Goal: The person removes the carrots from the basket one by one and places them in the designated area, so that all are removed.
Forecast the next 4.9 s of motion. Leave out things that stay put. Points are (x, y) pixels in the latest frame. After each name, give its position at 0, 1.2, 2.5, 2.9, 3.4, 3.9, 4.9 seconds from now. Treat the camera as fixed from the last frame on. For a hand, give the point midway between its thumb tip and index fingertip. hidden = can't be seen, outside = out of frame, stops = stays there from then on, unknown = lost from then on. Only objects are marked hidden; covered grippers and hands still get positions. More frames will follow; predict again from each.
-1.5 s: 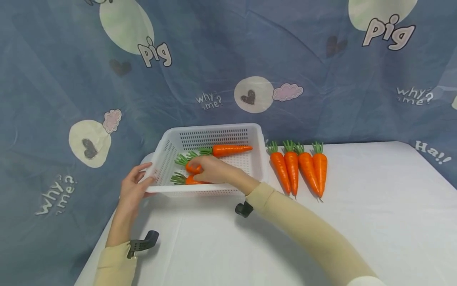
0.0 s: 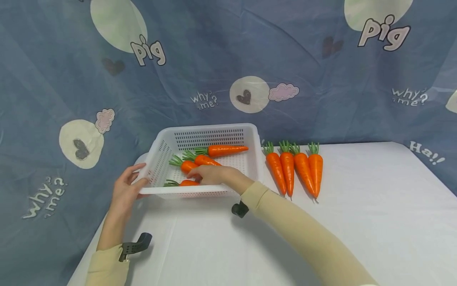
large orange carrot with long thin root: (194, 184) (195, 173) (190, 157) (192, 148) (198, 139) (210, 136) (234, 145)
right hand: (185, 181) (182, 167) (181, 147) (186, 137) (194, 129) (209, 124) (234, 133)

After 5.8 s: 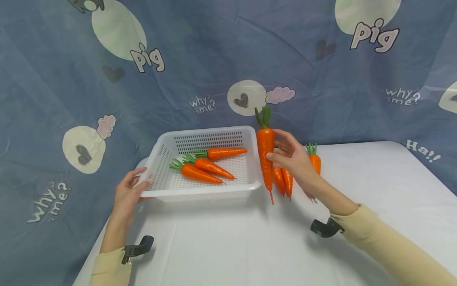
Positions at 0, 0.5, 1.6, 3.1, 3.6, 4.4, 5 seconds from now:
large orange carrot with long thin root: (266, 155) (290, 156) (321, 160) (327, 171) (326, 170) (322, 169) (322, 169)
right hand: (263, 142) (284, 144) (317, 149) (324, 161) (323, 162) (328, 161) (309, 161)

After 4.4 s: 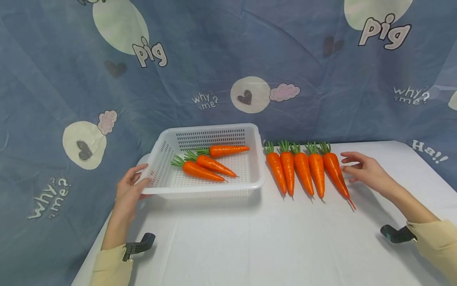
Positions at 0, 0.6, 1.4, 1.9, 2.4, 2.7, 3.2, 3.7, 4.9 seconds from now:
right hand: (332, 161) (313, 160) (291, 158) (273, 157) (255, 151) (244, 150) (230, 148) (225, 151) (215, 152)

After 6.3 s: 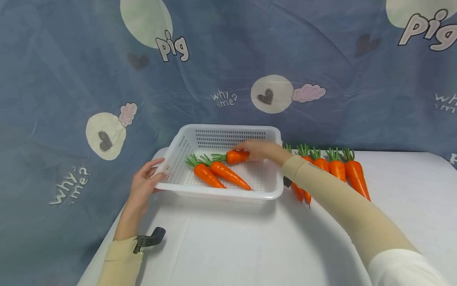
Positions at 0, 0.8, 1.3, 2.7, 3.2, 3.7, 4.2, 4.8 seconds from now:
orange carrot with bright green top: (242, 156) (235, 151) (235, 148) (237, 147) (241, 145) (250, 142) (258, 137) (276, 134)
right hand: (233, 156) (225, 150) (226, 147) (226, 138) (234, 134) (244, 131) (256, 126) (275, 124)

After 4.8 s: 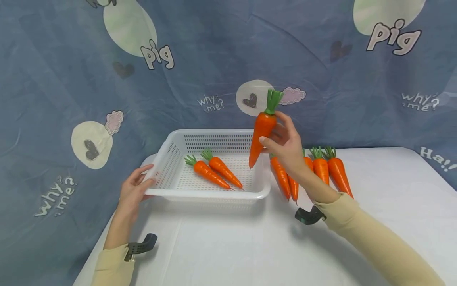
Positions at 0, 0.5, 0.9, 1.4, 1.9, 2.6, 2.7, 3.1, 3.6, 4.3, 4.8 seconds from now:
orange carrot with bright green top: (260, 136) (273, 140) (285, 144) (301, 149) (317, 153) (332, 160) (334, 160) (346, 162) (356, 164) (364, 167) (362, 170)
right hand: (259, 126) (272, 129) (283, 132) (299, 137) (314, 141) (328, 147) (329, 147) (341, 149) (348, 153) (354, 155) (350, 158)

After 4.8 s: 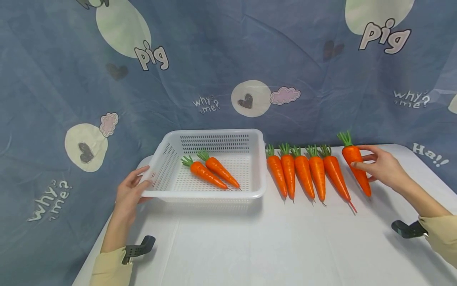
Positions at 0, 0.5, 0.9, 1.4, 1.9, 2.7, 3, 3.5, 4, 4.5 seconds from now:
orange carrot with bright green top: (356, 167) (353, 169) (352, 170) (351, 173) (352, 174) (355, 182) stops
right hand: (345, 156) (342, 161) (341, 163) (340, 166) (341, 166) (345, 160) (341, 159) (326, 161) (311, 165) (297, 170)

